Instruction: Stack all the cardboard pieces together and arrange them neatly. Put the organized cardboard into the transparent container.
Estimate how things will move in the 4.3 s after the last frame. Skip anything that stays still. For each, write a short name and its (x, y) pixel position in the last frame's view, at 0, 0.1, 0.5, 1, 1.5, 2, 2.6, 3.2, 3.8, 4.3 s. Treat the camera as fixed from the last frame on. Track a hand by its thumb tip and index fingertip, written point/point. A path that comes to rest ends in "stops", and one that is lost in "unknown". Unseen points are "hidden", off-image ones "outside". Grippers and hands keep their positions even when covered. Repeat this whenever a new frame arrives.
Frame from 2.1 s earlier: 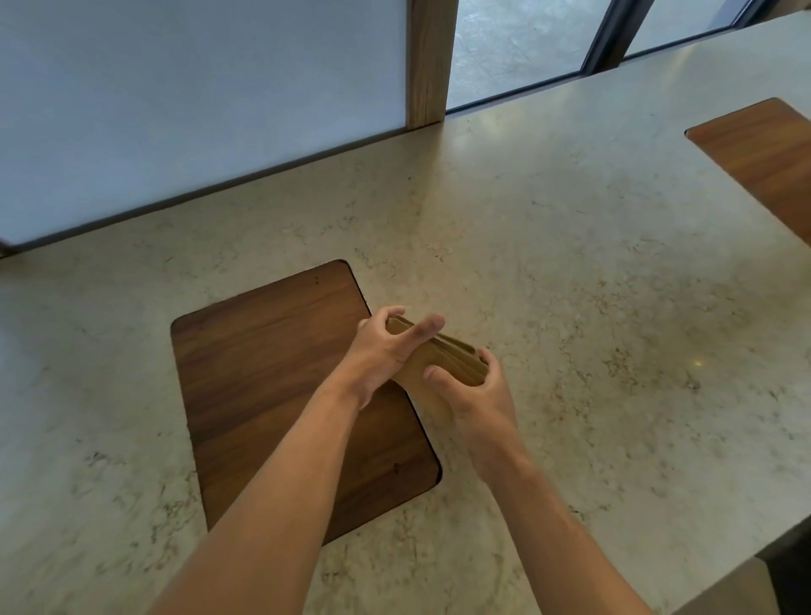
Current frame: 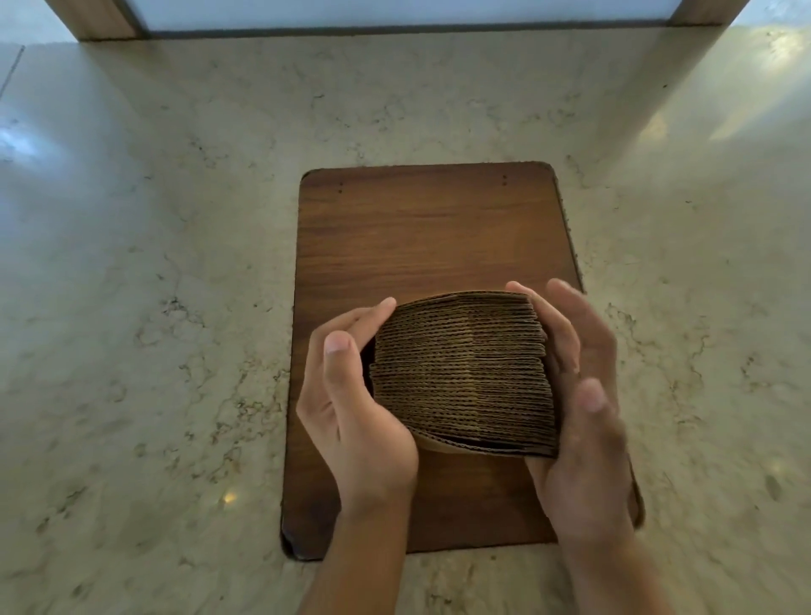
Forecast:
stack of brown cardboard pieces: (464, 372) (463, 370) (466, 367) (470, 361) (467, 356) (466, 366) (356, 433) hidden outside outside
left hand: (326, 336)/(382, 303) (321, 333)/(384, 302) (327, 337)/(384, 300) (479, 448)/(393, 271) (461, 439)/(386, 273) (466, 441)/(406, 277) (295, 571)/(297, 356) unknown

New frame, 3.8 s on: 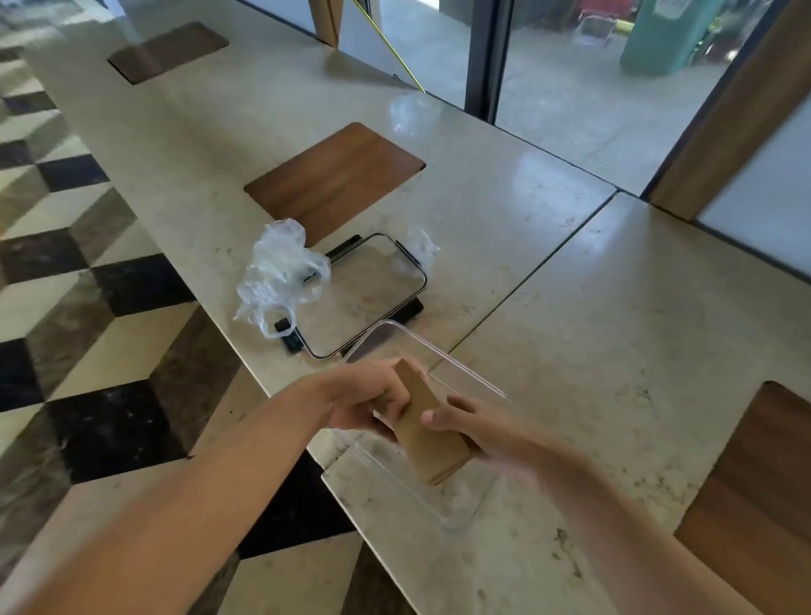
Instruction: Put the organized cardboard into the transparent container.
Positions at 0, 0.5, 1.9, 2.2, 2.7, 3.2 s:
stack of brown cardboard pieces: (430, 427) (503, 461) (440, 432) (441, 435) (430, 429) (422, 418)
transparent plastic container: (421, 427) (480, 465) (487, 460) stops
left hand: (387, 419)/(427, 395) (463, 446)/(506, 435) (454, 390)/(460, 411) (456, 401)/(466, 424) (387, 350)/(405, 350) (391, 346)/(445, 383)
right hand: (421, 426)/(421, 420) (497, 461)/(481, 454) (426, 424)/(421, 428) (429, 425)/(428, 427) (420, 424)/(429, 422) (409, 419)/(413, 420)

